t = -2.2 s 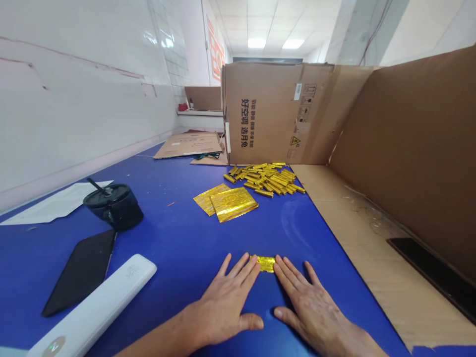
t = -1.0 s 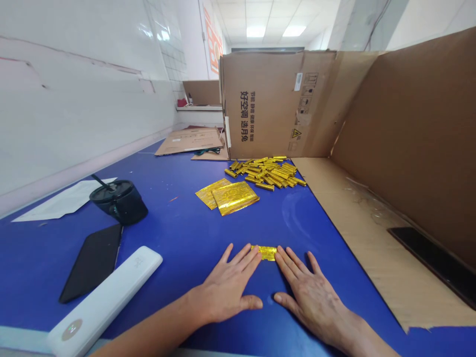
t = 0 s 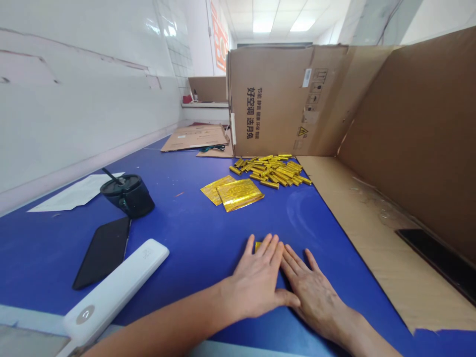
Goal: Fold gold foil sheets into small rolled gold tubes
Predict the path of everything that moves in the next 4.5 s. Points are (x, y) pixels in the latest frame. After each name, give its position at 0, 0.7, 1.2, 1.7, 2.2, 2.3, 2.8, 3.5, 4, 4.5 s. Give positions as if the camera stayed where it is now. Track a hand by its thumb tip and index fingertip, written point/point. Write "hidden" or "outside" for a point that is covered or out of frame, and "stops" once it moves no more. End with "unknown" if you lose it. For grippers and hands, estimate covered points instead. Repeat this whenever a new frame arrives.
small folded gold foil piece: (260, 245) (277, 243) (267, 241) (267, 240) stops
left hand: (300, 302)/(285, 245) (273, 296)/(268, 246) (268, 287)/(265, 245) (261, 244)/(260, 240) (261, 247)/(262, 247) (261, 247)/(260, 248) (260, 245)/(260, 244) (258, 238)/(258, 241) (258, 236)/(256, 238) (257, 236)/(255, 237)
right hand: (281, 288)/(272, 252) (256, 280)/(259, 243) (278, 265)/(273, 242) (279, 236)/(272, 239) (286, 234)/(282, 237) (284, 244)/(280, 249) (280, 246)/(277, 251) (281, 241)/(278, 248) (281, 239)/(277, 242) (280, 238)/(278, 242)

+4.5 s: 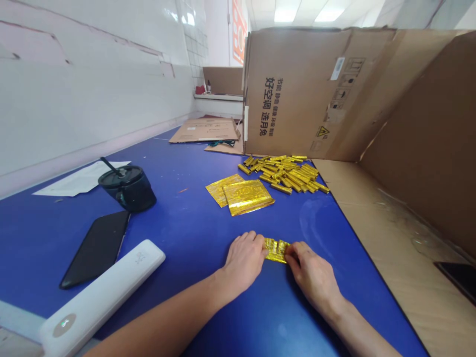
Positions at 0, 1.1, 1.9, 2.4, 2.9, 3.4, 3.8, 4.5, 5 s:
small folded gold foil piece: (276, 251) (275, 250) (279, 260) (280, 260) (281, 253) (282, 251) (283, 253) stops
left hand: (265, 249)/(262, 250) (267, 276)/(271, 259) (270, 285)/(274, 261) (274, 301)/(276, 261) (270, 275)/(276, 246) (273, 280)/(277, 246) unknown
right hand: (292, 255)/(289, 259) (277, 285)/(271, 264) (260, 341)/(263, 283) (269, 347)/(268, 289) (260, 333)/(263, 274) (260, 344)/(264, 279) (263, 344)/(263, 280) (260, 349)/(257, 280) (270, 341)/(258, 286)

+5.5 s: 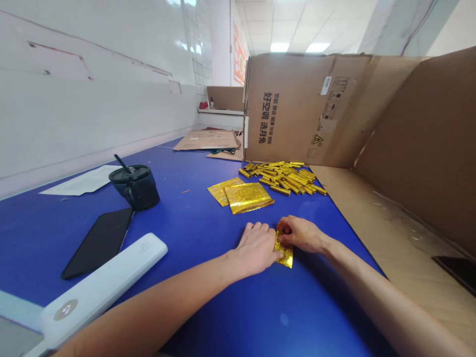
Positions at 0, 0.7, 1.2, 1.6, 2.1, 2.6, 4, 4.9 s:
small folded gold foil piece: (284, 250) (289, 255) (291, 263) (289, 262) (282, 250) (283, 250) (281, 244) (278, 243)
left hand: (283, 254)/(272, 244) (281, 246)/(282, 248) (285, 253)/(285, 257) (281, 248)/(281, 254) (273, 238)/(270, 240) (270, 244)/(274, 248) (272, 250)/(271, 251) (271, 240)/(269, 245)
right hand: (281, 237)/(279, 232) (294, 244)/(301, 258) (290, 251)/(294, 264) (290, 245)/(296, 261) (290, 239)/(296, 254) (288, 239)/(297, 252) (287, 253)/(283, 254) (289, 242)/(285, 247)

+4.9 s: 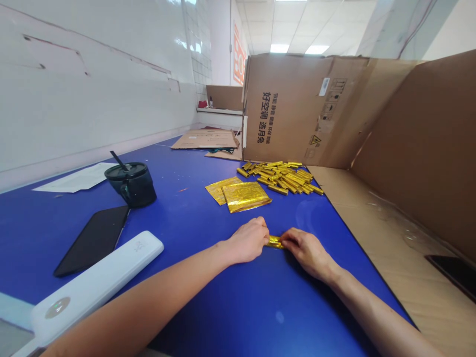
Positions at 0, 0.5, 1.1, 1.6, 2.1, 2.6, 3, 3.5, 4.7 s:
small folded gold foil piece: (274, 242) (275, 242) (273, 241) (276, 242) (284, 234) (285, 234) (284, 237) (284, 234) (281, 237)
left hand: (268, 238)/(266, 244) (266, 236)/(267, 238) (266, 237)/(266, 235) (268, 236)/(268, 238) (273, 223)/(267, 224) (280, 237)/(278, 233) (281, 238)/(277, 239) (284, 239)/(282, 240) (279, 234)/(276, 222)
right hand: (285, 241)/(281, 246) (287, 242)/(283, 245) (286, 242)/(283, 244) (287, 243)/(286, 244) (287, 237)/(289, 244) (291, 235)/(294, 243) (289, 235)/(292, 244) stops

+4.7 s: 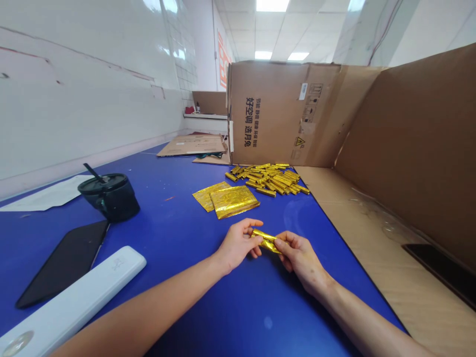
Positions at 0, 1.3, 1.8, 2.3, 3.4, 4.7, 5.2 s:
left hand: (265, 238)/(263, 225) (262, 234)/(263, 232) (265, 239)/(266, 236) (261, 241)/(262, 238) (279, 299)/(271, 249) (267, 299)/(267, 251) (264, 292)/(265, 248)
right hand: (274, 238)/(277, 246) (277, 242)/(279, 237) (278, 238)/(279, 244) (278, 239)/(280, 239) (276, 247)/(270, 239) (269, 279)/(272, 243) (268, 282)/(273, 244)

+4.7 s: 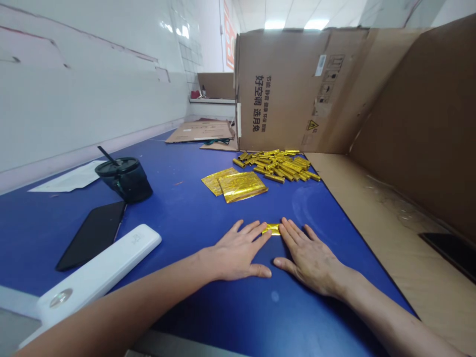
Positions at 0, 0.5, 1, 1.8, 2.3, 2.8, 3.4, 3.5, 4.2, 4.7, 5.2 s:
small folded gold foil piece: (272, 229) (274, 230) (274, 229) (273, 228) (277, 231) (278, 232) (276, 232) (277, 233) (276, 233) (275, 235) (274, 240)
right hand: (275, 259)/(279, 227) (274, 261)/(280, 228) (276, 265)/(275, 229) (283, 253)/(279, 226) (286, 234)/(287, 232) (290, 230)/(287, 230) (288, 250)/(279, 238) (293, 248)/(284, 241) (293, 238)/(286, 234) (290, 236)/(287, 242) (289, 236)/(290, 243)

